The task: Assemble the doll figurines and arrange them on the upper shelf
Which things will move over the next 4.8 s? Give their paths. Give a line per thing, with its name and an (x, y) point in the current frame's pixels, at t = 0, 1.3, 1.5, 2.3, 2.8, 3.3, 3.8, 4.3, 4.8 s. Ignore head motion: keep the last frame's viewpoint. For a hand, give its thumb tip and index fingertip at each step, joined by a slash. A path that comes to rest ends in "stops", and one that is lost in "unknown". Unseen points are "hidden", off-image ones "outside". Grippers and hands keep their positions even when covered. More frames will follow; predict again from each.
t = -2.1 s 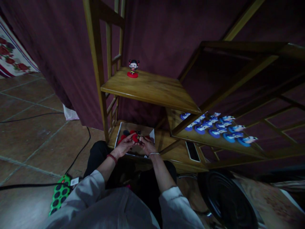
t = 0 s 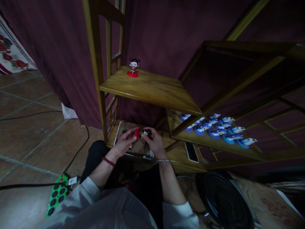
right hand: (142, 134)/(143, 130) (141, 134)/(143, 130) (141, 134)/(143, 130) (141, 137)/(142, 133) stops

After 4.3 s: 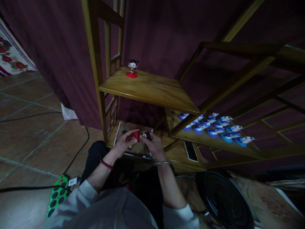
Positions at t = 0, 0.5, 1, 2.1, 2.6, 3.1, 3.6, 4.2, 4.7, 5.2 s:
black-haired doll figurine: (145, 135) (145, 135) (144, 136) (143, 137) (142, 134) (140, 133) stops
left hand: (138, 140)/(139, 131) (138, 140)/(139, 133) (138, 138)/(139, 135) (135, 136)/(138, 140) (136, 137)/(138, 134) (138, 138)/(138, 131) (137, 133)/(135, 130) (139, 134)/(138, 127) (139, 133)/(139, 130) (137, 131)/(138, 131)
right hand: (140, 136)/(142, 136) (140, 136)/(142, 134) (140, 137)/(141, 135) (139, 139)/(140, 136) (140, 135)/(143, 130) (139, 135)/(141, 128) stops

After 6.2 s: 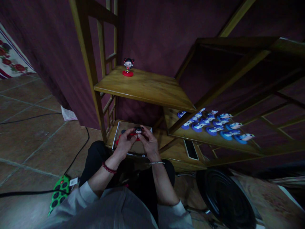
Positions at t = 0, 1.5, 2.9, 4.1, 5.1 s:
black-haired doll figurine: (138, 132) (138, 135) (139, 139) (138, 139) (126, 135)
round red figurine base: (133, 136) (133, 140) (135, 143) (134, 144) (121, 139)
left hand: (139, 135)/(138, 130) (139, 139)/(138, 136) (140, 143)/(139, 140) (139, 144)/(137, 140) (126, 140)/(125, 136)
right hand: (138, 135)/(141, 126) (138, 138)/(141, 129) (140, 143)/(141, 134) (138, 143)/(140, 134) (125, 138)/(127, 130)

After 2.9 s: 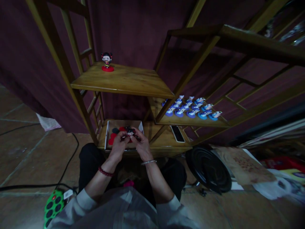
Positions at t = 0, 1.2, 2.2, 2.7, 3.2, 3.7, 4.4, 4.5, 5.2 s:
black-haired doll figurine: (130, 133) (128, 133) (116, 132) (114, 133) (120, 132) (120, 132) (121, 129) (121, 129) (123, 126)
round red figurine base: (126, 138) (125, 138) (111, 137) (114, 137) (116, 137) (116, 136) (116, 134) (117, 134) (119, 131)
left hand: (131, 137)/(130, 134) (130, 138)/(128, 134) (117, 137)/(115, 133) (114, 136)/(113, 135) (120, 136)/(118, 133) (121, 134)/(120, 132) (122, 135)/(121, 129) (124, 136)/(122, 128) (124, 133)/(122, 125)
right hand: (131, 136)/(131, 128) (129, 137)/(130, 128) (116, 135)/(117, 126) (113, 135)/(115, 129) (120, 134)/(121, 128) (120, 133)/(121, 126) (121, 132)/(122, 125) (121, 131)/(123, 124) (123, 126)/(124, 121)

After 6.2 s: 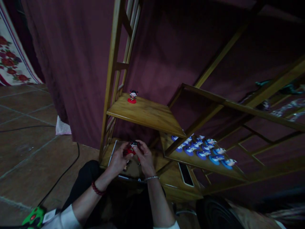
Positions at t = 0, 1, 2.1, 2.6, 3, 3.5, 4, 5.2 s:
black-haired doll figurine: (133, 146) (134, 145) (136, 144) (138, 141) (141, 139) (144, 132) (149, 119) (150, 104)
round red figurine base: (130, 150) (129, 149) (133, 149) (136, 148) (138, 147) (141, 141) (145, 129) (147, 112)
left hand: (132, 154)/(131, 143) (133, 153)/(132, 146) (135, 153)/(134, 142) (138, 152)/(136, 141) (141, 151)/(139, 141) (141, 147)/(142, 138) (146, 132)/(143, 127) (146, 114)/(146, 112)
right hand: (134, 147)/(135, 142) (134, 149)/(135, 142) (138, 147)/(138, 139) (140, 146)/(141, 136) (142, 144)/(144, 135) (146, 137)/(147, 127) (150, 124)/(153, 112) (150, 107)/(151, 101)

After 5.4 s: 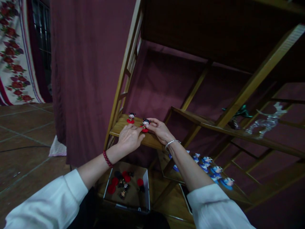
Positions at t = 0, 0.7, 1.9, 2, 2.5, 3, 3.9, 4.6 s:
black-haired doll figurine: (145, 123) (144, 119) (142, 119) stops
round red figurine base: (144, 130) (143, 125) (141, 124) stops
left hand: (144, 135)/(144, 131) (153, 134)/(145, 130) (151, 132)/(143, 129) (150, 132)/(142, 129) (148, 131)/(140, 129) stops
right hand: (145, 125)/(146, 120) (143, 122)/(144, 116) (142, 122)/(142, 116) (141, 122)/(142, 116) (141, 124)/(142, 116) (141, 123)/(141, 117) (140, 123)/(141, 116) (141, 122)/(141, 114)

